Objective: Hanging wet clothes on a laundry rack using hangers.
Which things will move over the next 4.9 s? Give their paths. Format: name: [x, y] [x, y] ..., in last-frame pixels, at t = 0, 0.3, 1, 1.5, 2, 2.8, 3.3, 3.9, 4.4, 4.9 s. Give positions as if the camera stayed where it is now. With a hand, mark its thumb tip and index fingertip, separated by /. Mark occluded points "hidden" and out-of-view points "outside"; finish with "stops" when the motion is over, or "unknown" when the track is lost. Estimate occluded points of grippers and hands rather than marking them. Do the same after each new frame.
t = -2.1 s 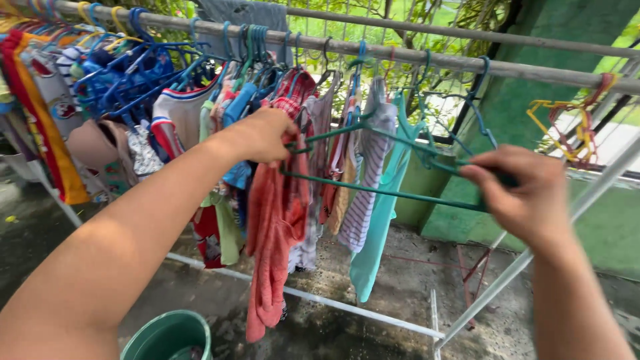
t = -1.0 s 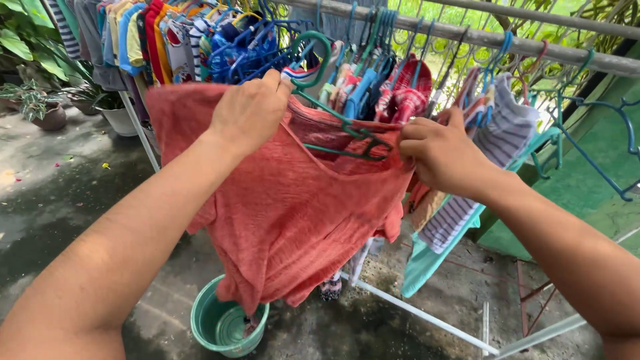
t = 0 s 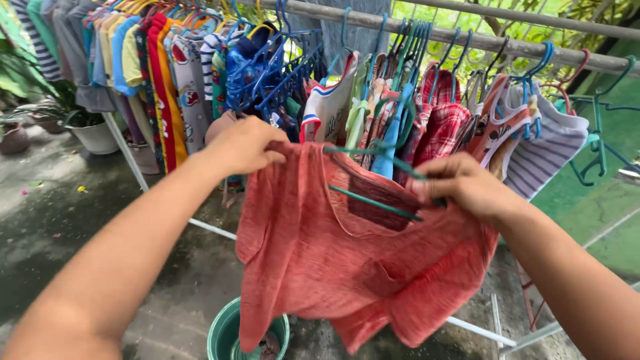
coral red T-shirt: [350, 255] [397, 273] [338, 196] [341, 172] [337, 143] [287, 104] stops
dark green plastic hanger: [385, 170] [390, 156] [356, 86] [370, 39] [365, 45] hidden hidden hidden hidden hidden
mauve underwear: [269, 346] [269, 346] [269, 346] [269, 346] [269, 346] [269, 346] [269, 346] [265, 332] [232, 315] [244, 255]
white and red jersey on a hanger: [326, 112] [326, 112] [312, 129] [320, 125] [310, 112] [270, 94] stops
left hand: [286, 167]/[293, 146] [303, 146]/[318, 135] [303, 95]/[299, 81] [323, 82]/[322, 79] [290, 74]/[290, 74] [262, 211]/[263, 201] [232, 343]/[231, 335] [245, 341]/[246, 336] [217, 306]/[219, 307] [177, 226]/[192, 229]
right hand: [417, 190]/[410, 191] [434, 184]/[421, 193] [377, 110]/[369, 116] [364, 62]/[361, 73] [356, 62]/[352, 67] [283, 205]/[276, 194] [267, 329]/[265, 321] [263, 340]/[266, 336] [242, 310]/[235, 304] [283, 247]/[284, 242]

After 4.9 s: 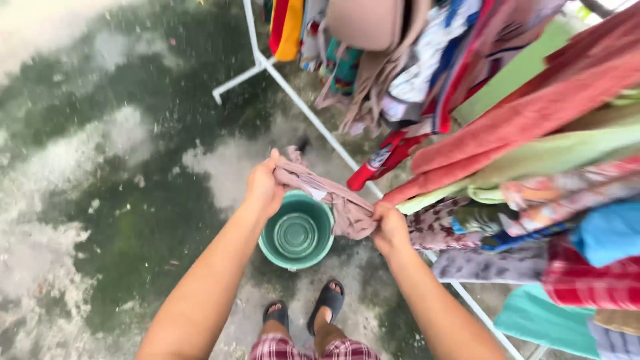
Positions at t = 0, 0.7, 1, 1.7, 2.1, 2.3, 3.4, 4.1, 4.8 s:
mauve underwear: [330, 198] [371, 153] [358, 180] [410, 150] [401, 175] [425, 169] [395, 139] [410, 137] [412, 132]
left hand: [275, 144]/[289, 154] [380, 149]/[404, 105] [363, 168]/[391, 145] [410, 134]/[423, 93] [404, 152]/[402, 145] [412, 145]/[408, 146] [383, 82]/[426, 93] [394, 97]/[416, 88] [405, 74]/[420, 60]
right hand: [374, 210]/[379, 205] [368, 159]/[358, 158] [365, 173]/[357, 173] [420, 143]/[415, 142] [452, 132]/[436, 136] [463, 112]/[456, 109] [440, 142]/[412, 135] [416, 112]/[423, 100] [454, 113]/[466, 93]

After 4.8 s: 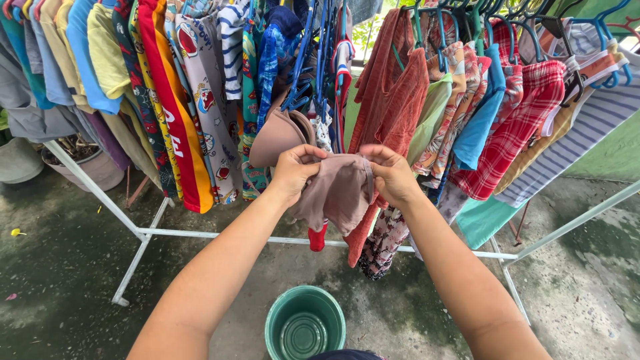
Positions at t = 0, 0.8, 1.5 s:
mauve underwear: [336, 190] [338, 196] [335, 174]
left hand: [324, 165]/[325, 152] [325, 177]/[329, 161] [341, 135]/[341, 137]
right hand: [366, 163]/[362, 150] [349, 165]/[347, 165] [356, 110]/[359, 109]

